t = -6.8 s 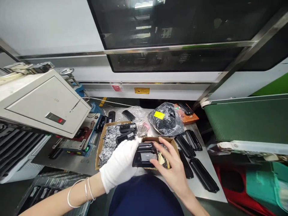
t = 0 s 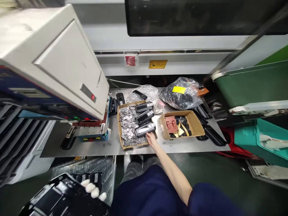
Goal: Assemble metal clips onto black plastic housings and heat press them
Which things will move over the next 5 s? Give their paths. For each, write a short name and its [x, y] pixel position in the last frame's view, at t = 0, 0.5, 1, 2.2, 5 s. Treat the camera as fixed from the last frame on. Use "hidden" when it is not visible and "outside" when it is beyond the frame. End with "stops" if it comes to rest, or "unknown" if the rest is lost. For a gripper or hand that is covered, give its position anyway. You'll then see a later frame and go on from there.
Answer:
black plastic housing: hidden hidden [90, 183] [88, 120] hidden

